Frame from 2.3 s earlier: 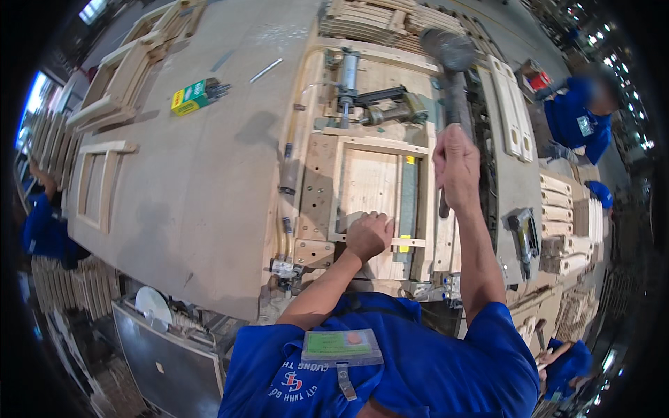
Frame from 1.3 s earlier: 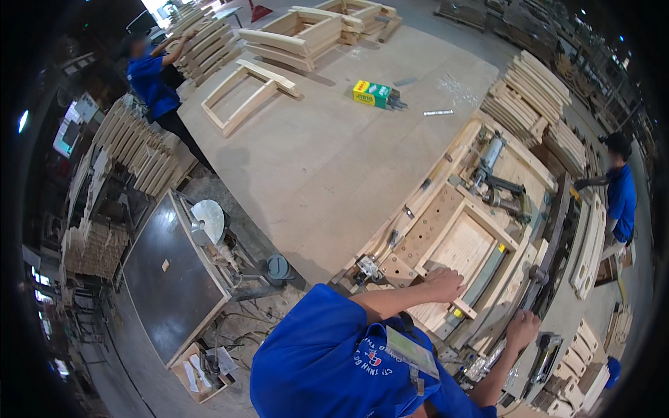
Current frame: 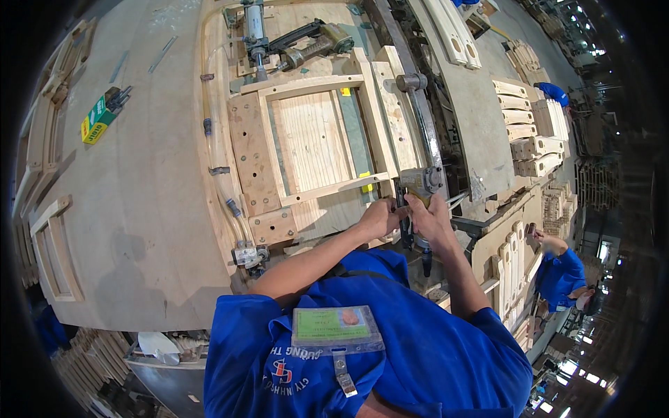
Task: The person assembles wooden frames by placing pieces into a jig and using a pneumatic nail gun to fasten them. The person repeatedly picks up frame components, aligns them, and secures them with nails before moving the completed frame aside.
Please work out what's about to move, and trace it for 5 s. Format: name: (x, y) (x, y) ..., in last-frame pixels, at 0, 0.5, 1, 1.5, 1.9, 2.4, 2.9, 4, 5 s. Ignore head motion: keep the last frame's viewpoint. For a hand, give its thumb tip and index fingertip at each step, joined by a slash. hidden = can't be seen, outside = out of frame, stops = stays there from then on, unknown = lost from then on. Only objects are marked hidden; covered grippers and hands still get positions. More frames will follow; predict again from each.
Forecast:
pneumatic nail gun with air hose: (416, 196) (415, 187) (388, 82) (369, 79) (279, 78) (275, 84) (293, 182) (314, 203) (492, 170)
left hand: (406, 208)/(397, 215) (406, 203)/(398, 213) (382, 107)/(378, 117) (375, 103)/(372, 110) (304, 97)/(308, 100) (306, 97)/(308, 98) (339, 181)/(347, 177) (344, 184)/(343, 190) (316, 225)/(311, 218)
right hand: (409, 198)/(409, 192) (407, 191)/(409, 181) (376, 83)/(386, 87) (362, 82)/(369, 80) (293, 93)/(284, 76) (293, 97)/(281, 80) (321, 189)/(301, 176) (339, 170)/(326, 155) (478, 167)/(487, 146)

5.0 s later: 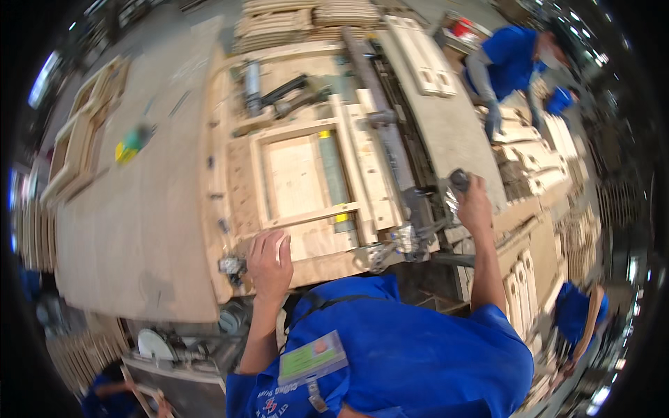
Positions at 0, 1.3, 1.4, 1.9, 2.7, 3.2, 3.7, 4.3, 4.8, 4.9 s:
pneumatic nail gun with air hose: (459, 190) (473, 191) stops
wooden frame: (308, 176) (306, 172) (304, 170) (219, 183) (79, 252) stops
left hand: (287, 242)/(282, 235) (338, 217)/(333, 210) (346, 210)/(339, 204) (294, 216)/(278, 205) (120, 221)/(110, 225) (145, 220)/(136, 223) stops
right hand: (463, 197)/(470, 174) (425, 223)/(422, 223) (429, 221)/(426, 221) (454, 198)/(447, 199) (369, 214)/(369, 214) (315, 273)/(310, 261) (311, 279)/(307, 268) (307, 283)/(303, 270) (300, 277)/(295, 264) (289, 255)/(281, 235)

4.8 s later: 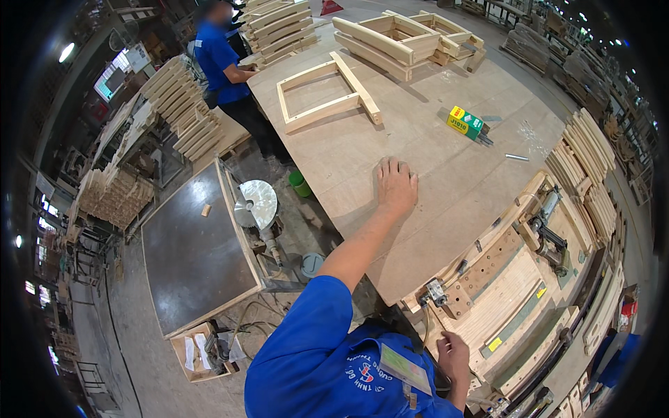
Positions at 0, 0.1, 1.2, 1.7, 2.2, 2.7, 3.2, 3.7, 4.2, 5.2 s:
wooden frame: hidden hidden hidden outside outside outside outside outside (538, 356) (515, 300)
left hand: (415, 176)/(405, 164) (418, 176)/(409, 165) (412, 175)/(404, 164) (409, 172)/(400, 160) (422, 171)/(412, 158) (491, 232)/(494, 220) (503, 367)/(505, 362) outside/(487, 416) (485, 377)/(497, 370) (476, 327)/(479, 319)
right hand: (439, 343)/(445, 333) (468, 334)/(481, 320) (485, 317)/(500, 314) (459, 321)/(471, 314) (448, 347)/(454, 337) outside outside unknown

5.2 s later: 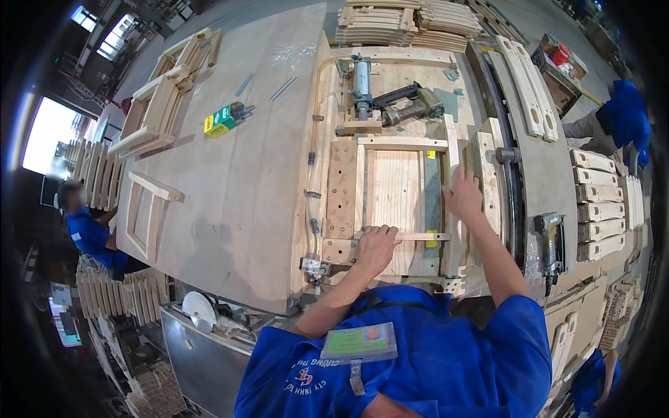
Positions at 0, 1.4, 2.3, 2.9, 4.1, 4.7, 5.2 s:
dark metal mallet: (511, 176) (511, 176) (583, 44) (429, 64) (501, 179) stops
pneumatic nail gun with air hose: (550, 242) (550, 242) (550, 242) (550, 242) (550, 242) (557, 253) (473, 256)
left hand: (399, 242)/(394, 234) (407, 218)/(401, 220) (410, 214)/(403, 215) (411, 214)/(404, 216) (434, 223)/(422, 229) (437, 246)/(432, 246) (461, 266)/(453, 271)
right hand: (445, 187)/(459, 169) (504, 256)/(519, 239) (570, 74)/(513, 52) (414, 125)/(414, 135) (508, 212)/(519, 205) (556, 243)/(560, 242) (465, 261)/(471, 253)

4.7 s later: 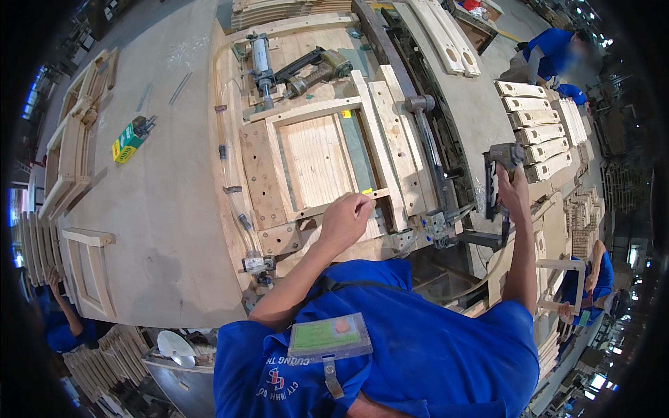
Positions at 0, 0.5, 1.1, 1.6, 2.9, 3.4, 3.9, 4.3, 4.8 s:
pneumatic nail gun with air hose: (502, 176) (415, 204) (411, 171) (379, 105) (284, 114) (314, 192) (309, 198) (315, 201) (488, 140)
left hand: (374, 205)/(369, 207) (406, 217)/(400, 225) (402, 186)/(395, 196) (375, 125)/(372, 133) (301, 121)/(308, 120) (339, 199)/(350, 199) (338, 202)/(344, 199) (342, 204)/(349, 203) (288, 237)/(291, 234)
right hand: (499, 167)/(502, 165) (409, 211)/(411, 201) (403, 177)/(405, 168) (368, 106)/(374, 103) (284, 126)/(278, 111) (319, 209)/(305, 195) (318, 209)/(303, 201) (317, 214)/(310, 199) (484, 143)/(490, 122)

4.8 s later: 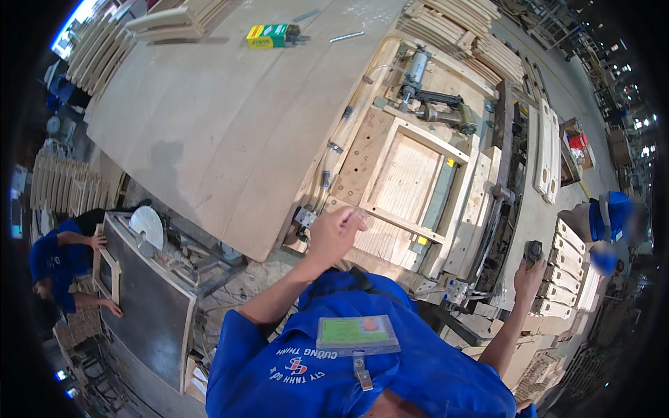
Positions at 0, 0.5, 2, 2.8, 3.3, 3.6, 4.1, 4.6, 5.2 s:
pneumatic nail gun with air hose: (532, 258) (529, 272) stops
wooden frame: (414, 186) (416, 187) (418, 182) (418, 185) (418, 182) (443, 169) (295, 146) (159, 122) (136, 92)
left hand: (363, 216)/(363, 216) (400, 234)/(401, 218) (405, 227)/(404, 222) (405, 233)/(402, 226) (402, 235)/(401, 225) (433, 231)/(431, 222) (336, 211)/(329, 200) (197, 135)/(182, 132) (347, 166)/(345, 150)
right hand: (527, 259)/(541, 247) (481, 280)/(482, 271) (487, 283)/(482, 288) (457, 293)/(453, 292) (439, 211)/(459, 206) (474, 202)/(488, 184) (465, 209)/(467, 187) (448, 222)/(452, 204) (402, 290)/(413, 270)

